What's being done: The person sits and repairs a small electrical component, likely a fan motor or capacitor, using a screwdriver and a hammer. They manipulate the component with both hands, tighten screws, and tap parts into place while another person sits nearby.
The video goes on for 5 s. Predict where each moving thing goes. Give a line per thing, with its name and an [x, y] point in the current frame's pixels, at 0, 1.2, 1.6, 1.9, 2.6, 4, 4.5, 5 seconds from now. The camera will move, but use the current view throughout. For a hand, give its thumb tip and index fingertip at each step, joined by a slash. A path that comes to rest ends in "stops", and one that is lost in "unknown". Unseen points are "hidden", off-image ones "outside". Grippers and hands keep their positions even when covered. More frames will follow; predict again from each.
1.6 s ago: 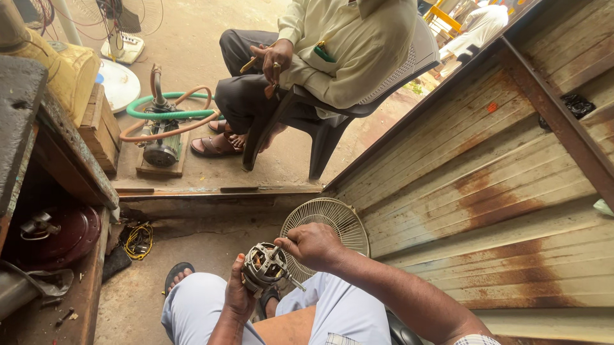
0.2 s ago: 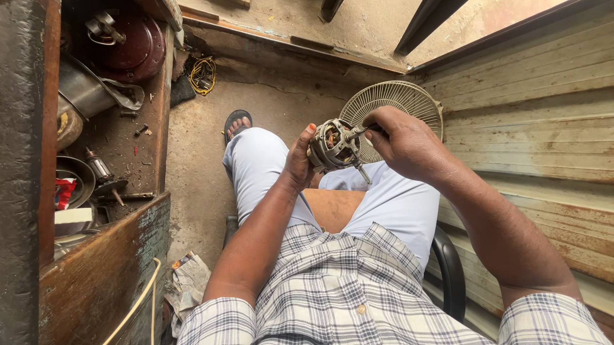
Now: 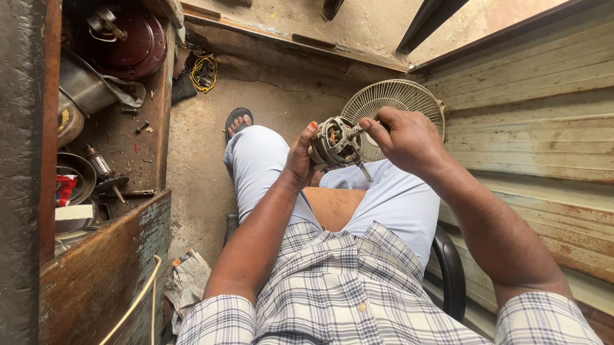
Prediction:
metal fan motor with cream gearbox: [336, 143] [341, 135] [336, 134] [333, 130] [296, 167] [286, 155] [303, 153] [300, 152]
left hand: [315, 113]/[341, 119] [348, 143]/[338, 116] [337, 136]/[335, 116] [332, 129]/[333, 111] [282, 153]/[291, 139] [273, 141]/[280, 131] [296, 139]/[300, 131] [287, 141]/[292, 132]
right hand: [364, 123]/[381, 134] [390, 123]/[367, 134] [382, 128]/[365, 152] [374, 132]/[363, 148] [348, 140]/[337, 169] [322, 145]/[317, 152] [345, 132]/[333, 157] [341, 132]/[331, 151]

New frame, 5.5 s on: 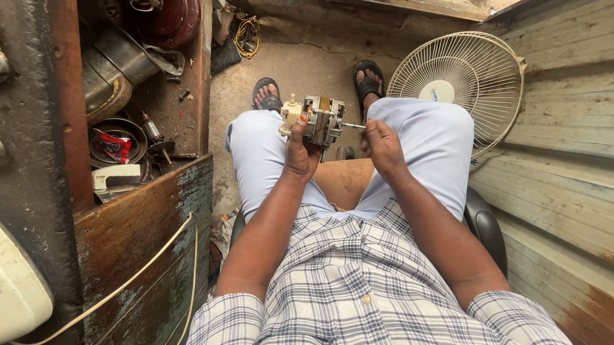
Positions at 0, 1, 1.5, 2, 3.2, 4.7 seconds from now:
left hand: [301, 113]/[314, 102] [282, 101]/[309, 94] [282, 101]/[307, 92] [261, 110]/[298, 89] [260, 107]/[320, 90] [260, 93]/[304, 79]
right hand: [360, 103]/[350, 123] [339, 121]/[337, 122] [348, 115]/[345, 126] [353, 117]/[342, 141] [355, 134]/[344, 161] [359, 115]/[342, 139]

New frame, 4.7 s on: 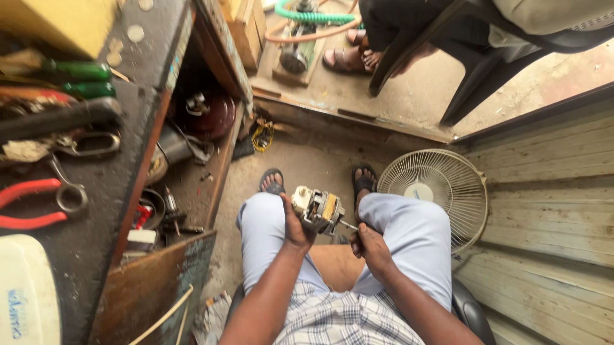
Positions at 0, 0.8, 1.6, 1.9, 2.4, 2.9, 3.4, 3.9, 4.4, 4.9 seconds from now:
metal fan motor with cream gearbox: [319, 209] [328, 205] [338, 203] stops
left hand: [277, 186]/[313, 179] [308, 183]/[336, 181] [317, 178]/[343, 180] [317, 177]/[344, 182] [315, 176]/[345, 181] [308, 174]/[341, 176] [306, 173]/[339, 173] [300, 174]/[334, 172] [305, 172]/[341, 173] [307, 172]/[348, 180]
right hand: [356, 210]/[342, 229] [388, 223]/[423, 193] [462, 233]/[552, 226] [455, 229]/[539, 221] [407, 223]/[460, 198] [491, 216]/[469, 184] outside/[611, 207] [380, 205]/[365, 222] [372, 204]/[363, 223] [372, 204]/[357, 216]

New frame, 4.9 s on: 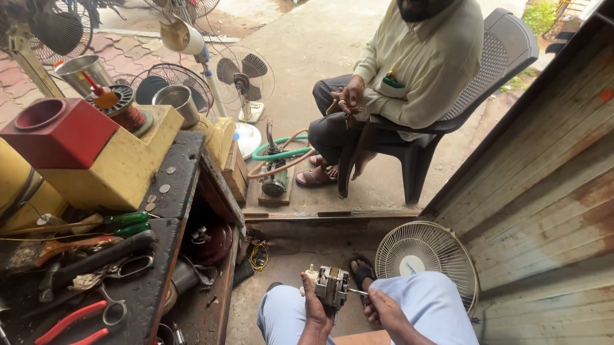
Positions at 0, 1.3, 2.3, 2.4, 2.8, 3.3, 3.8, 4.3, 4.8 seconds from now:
left hand: [298, 260]/[334, 260] [304, 274]/[329, 273] [304, 272]/[330, 271] [304, 272]/[329, 271] [307, 274]/[330, 271] [303, 276]/[324, 273] stops
right hand: [360, 276]/[353, 292] [467, 217]/[423, 209] [443, 227]/[413, 225] [442, 229]/[412, 225] [428, 247]/[397, 244] [369, 285]/[367, 300] [371, 279]/[368, 305] [363, 288]/[363, 295] [368, 283]/[367, 304]

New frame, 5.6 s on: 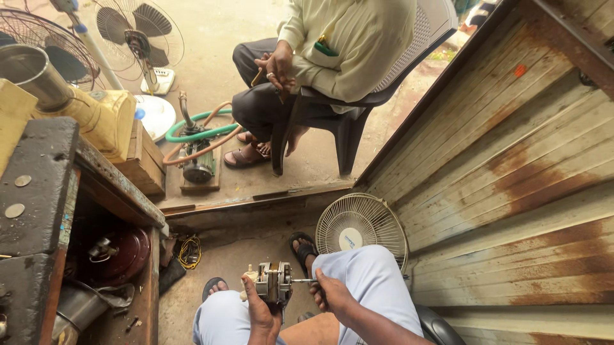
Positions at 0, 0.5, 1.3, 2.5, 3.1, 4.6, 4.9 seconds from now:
left hand: [241, 272]/[266, 263] [244, 267]/[274, 256] [253, 273]/[273, 267] [255, 270]/[275, 267] [253, 270]/[274, 267] [257, 257]/[273, 258] [257, 255]/[272, 256]
right hand: [313, 259]/[307, 286] [354, 226]/[329, 237] [312, 274]/[308, 296] [314, 265]/[308, 292] [314, 264]/[309, 290] [306, 260]/[304, 278] [308, 258]/[308, 283]

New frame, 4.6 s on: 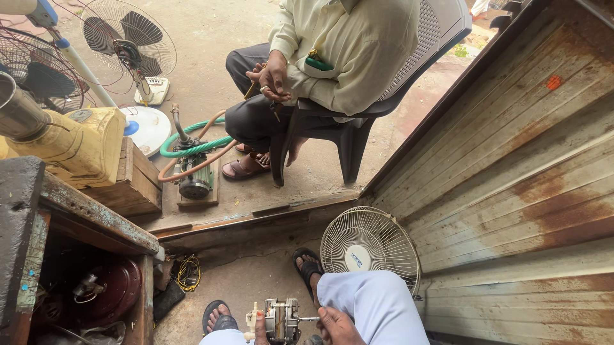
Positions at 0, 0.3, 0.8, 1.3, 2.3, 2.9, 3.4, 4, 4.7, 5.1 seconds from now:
left hand: [255, 293]/[273, 289] [254, 293]/[272, 289] [257, 299]/[273, 296] [256, 300]/[273, 298] [256, 306]/[272, 305] [254, 308]/[273, 301] [258, 309]/[276, 300] stops
right hand: [309, 298]/[307, 317] [311, 294]/[312, 323] [309, 302]/[309, 313] [306, 305]/[307, 312] [315, 299]/[312, 326] [312, 307]/[312, 318] [310, 317]/[309, 317] [315, 305]/[313, 328] [311, 306]/[312, 330] [306, 317]/[305, 324]

